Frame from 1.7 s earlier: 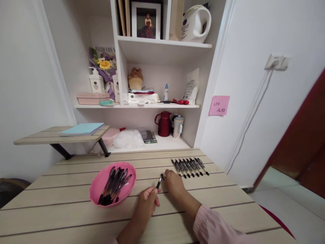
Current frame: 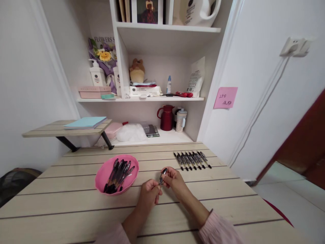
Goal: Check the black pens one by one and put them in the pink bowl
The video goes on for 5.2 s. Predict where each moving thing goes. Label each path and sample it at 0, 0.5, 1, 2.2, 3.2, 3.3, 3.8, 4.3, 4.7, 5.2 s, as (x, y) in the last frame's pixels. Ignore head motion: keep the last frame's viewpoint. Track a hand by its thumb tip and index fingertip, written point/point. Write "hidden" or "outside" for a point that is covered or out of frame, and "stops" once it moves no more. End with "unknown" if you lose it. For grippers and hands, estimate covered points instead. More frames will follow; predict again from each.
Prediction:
black pen: (159, 184) (136, 166) hidden hidden hidden hidden hidden hidden hidden hidden
clear and black pen cap: (164, 174) (143, 159) hidden hidden hidden hidden hidden hidden hidden hidden
black pen: (182, 161) (182, 161) (182, 160) (157, 188) (168, 182) (168, 182) (166, 182) (165, 181) (167, 184) (167, 183)
left hand: (160, 187)/(160, 190) (138, 170)/(139, 169) (132, 167)/(132, 165) (158, 177)/(160, 179) (169, 185)/(171, 188) (169, 186)/(171, 188) (167, 185)/(170, 189) (167, 184)/(169, 187) (169, 186)/(171, 189) (169, 187)/(171, 189)
right hand: (160, 175)/(162, 174) (165, 171)/(166, 174) (180, 168)/(181, 169) (181, 160)/(183, 160) (174, 167)/(172, 166) (173, 168)/(171, 167) (169, 172)/(168, 173) (172, 169)/(169, 173) (170, 171)/(170, 177) (170, 173)/(169, 175)

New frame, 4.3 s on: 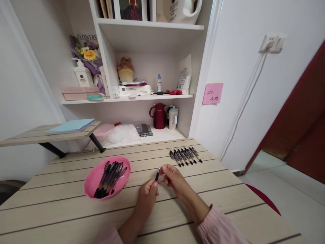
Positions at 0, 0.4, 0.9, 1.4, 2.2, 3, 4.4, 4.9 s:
clear and black pen cap: (172, 155) (172, 155) (172, 155) (172, 155) (172, 155) hidden (161, 168) (159, 173)
right hand: (162, 168)/(160, 172) (160, 170)/(161, 175) (160, 172)/(160, 174) (161, 171)/(161, 175) (159, 172)/(159, 175) (172, 156)/(171, 154) (158, 170)/(162, 170) (157, 175)/(158, 173)

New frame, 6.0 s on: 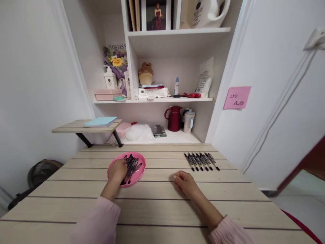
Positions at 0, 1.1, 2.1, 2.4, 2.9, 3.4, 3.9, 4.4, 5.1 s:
black pen: (192, 161) (161, 178) (166, 181) (171, 178) stops
left hand: (125, 166)/(127, 167) (164, 171)/(164, 172) (170, 176)/(172, 179) (174, 178)/(175, 183) stops
right hand: (173, 176)/(175, 181) (169, 181)/(171, 187) (184, 167)/(183, 170) (179, 165)/(178, 166) (176, 166)/(176, 169) (175, 170)/(178, 175) (175, 170)/(175, 173) (176, 171)/(177, 173) (175, 171)/(178, 174)

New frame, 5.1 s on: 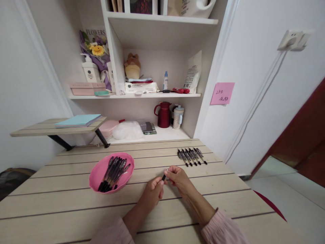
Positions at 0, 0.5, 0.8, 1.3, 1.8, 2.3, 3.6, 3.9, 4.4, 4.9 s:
black pen: (162, 180) (162, 179) (161, 179) (161, 178) (160, 178) (161, 179) (156, 176) (119, 167) (108, 170) hidden
clear and black pen cap: (179, 153) (179, 153) (179, 153) (178, 152) (165, 163) (169, 160) (160, 167) (125, 159) hidden hidden
left hand: (165, 181)/(167, 184) (165, 181)/(166, 184) (163, 179)/(165, 182) (162, 179)/(166, 181) (162, 179)/(165, 182) (163, 179)/(165, 182) (157, 179)/(161, 181) (119, 168)/(121, 164) (108, 171)/(109, 171) (111, 165)/(111, 163)
right hand: (165, 171)/(168, 174) (166, 171)/(164, 172) (166, 164)/(165, 167) (177, 153)/(180, 150) (168, 167)/(168, 168) (167, 162)/(168, 159) (163, 167)/(162, 167) (164, 167)/(162, 171) (160, 172)/(161, 177) (162, 172)/(164, 177)

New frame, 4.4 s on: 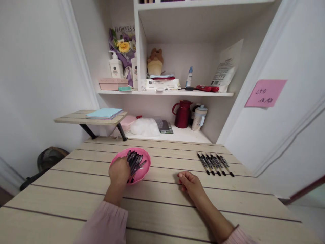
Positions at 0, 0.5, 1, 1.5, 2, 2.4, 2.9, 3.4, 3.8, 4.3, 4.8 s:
black pen: (207, 164) (207, 164) (208, 161) (182, 167) (169, 179) (170, 180) (178, 179) (180, 178) stops
left hand: (127, 163)/(127, 163) (130, 158)/(130, 156) (176, 183)/(181, 183) (175, 170)/(176, 170) (172, 171)/(174, 172) (173, 171)/(175, 173) (182, 177)/(182, 181) (183, 179)/(182, 182) stops
right hand: (179, 174)/(179, 179) (181, 175)/(182, 180) (209, 170)/(209, 172) (188, 176)/(189, 182) (210, 165)/(211, 165) (210, 167)/(209, 168) (190, 163)/(188, 163) (185, 167)/(184, 169) (183, 167)/(185, 173) (188, 166)/(184, 167) (187, 168)/(183, 169)

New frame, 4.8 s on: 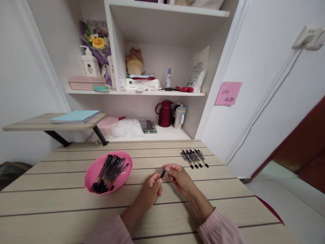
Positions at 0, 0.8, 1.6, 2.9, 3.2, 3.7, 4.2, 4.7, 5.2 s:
black pen: (161, 178) (161, 179) (162, 178) (156, 182) (153, 178) (151, 167) (152, 167) (152, 169) (152, 176)
clear and black pen cap: (183, 155) (183, 155) (183, 155) (180, 155) (163, 153) (157, 151) (157, 158) (155, 163) (154, 161)
left hand: (164, 179)/(164, 180) (164, 180)/(165, 181) (165, 180)/(165, 182) (159, 175)/(162, 179) (155, 172)/(158, 174) (153, 167)/(154, 168) (155, 170)/(152, 170) (155, 172)/(152, 171) (155, 173)/(153, 173)
right hand: (166, 167)/(164, 169) (165, 167)/(167, 172) (169, 162)/(164, 170) (183, 157)/(182, 156) (164, 156)/(163, 155) (154, 155)/(155, 153) (153, 159)/(155, 160) (154, 158)/(155, 161) (155, 157)/(153, 158)

